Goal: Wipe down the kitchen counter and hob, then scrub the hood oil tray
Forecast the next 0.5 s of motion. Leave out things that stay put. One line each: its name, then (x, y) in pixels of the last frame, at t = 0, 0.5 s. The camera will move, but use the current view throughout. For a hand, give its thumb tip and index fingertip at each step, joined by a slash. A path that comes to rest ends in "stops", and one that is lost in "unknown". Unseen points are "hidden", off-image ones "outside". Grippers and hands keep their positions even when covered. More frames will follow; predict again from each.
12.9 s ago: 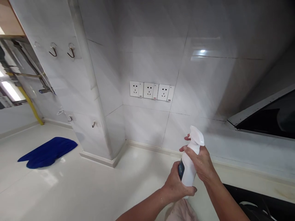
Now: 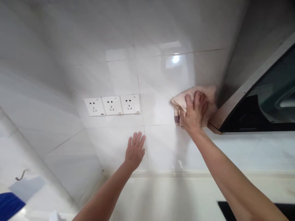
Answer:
pink cleaning cloth: (194, 103) (149, 134)
left hand: (143, 148)/(145, 136) (137, 148)/(126, 136)
right hand: (180, 111)/(185, 99) (143, 138)/(136, 132)

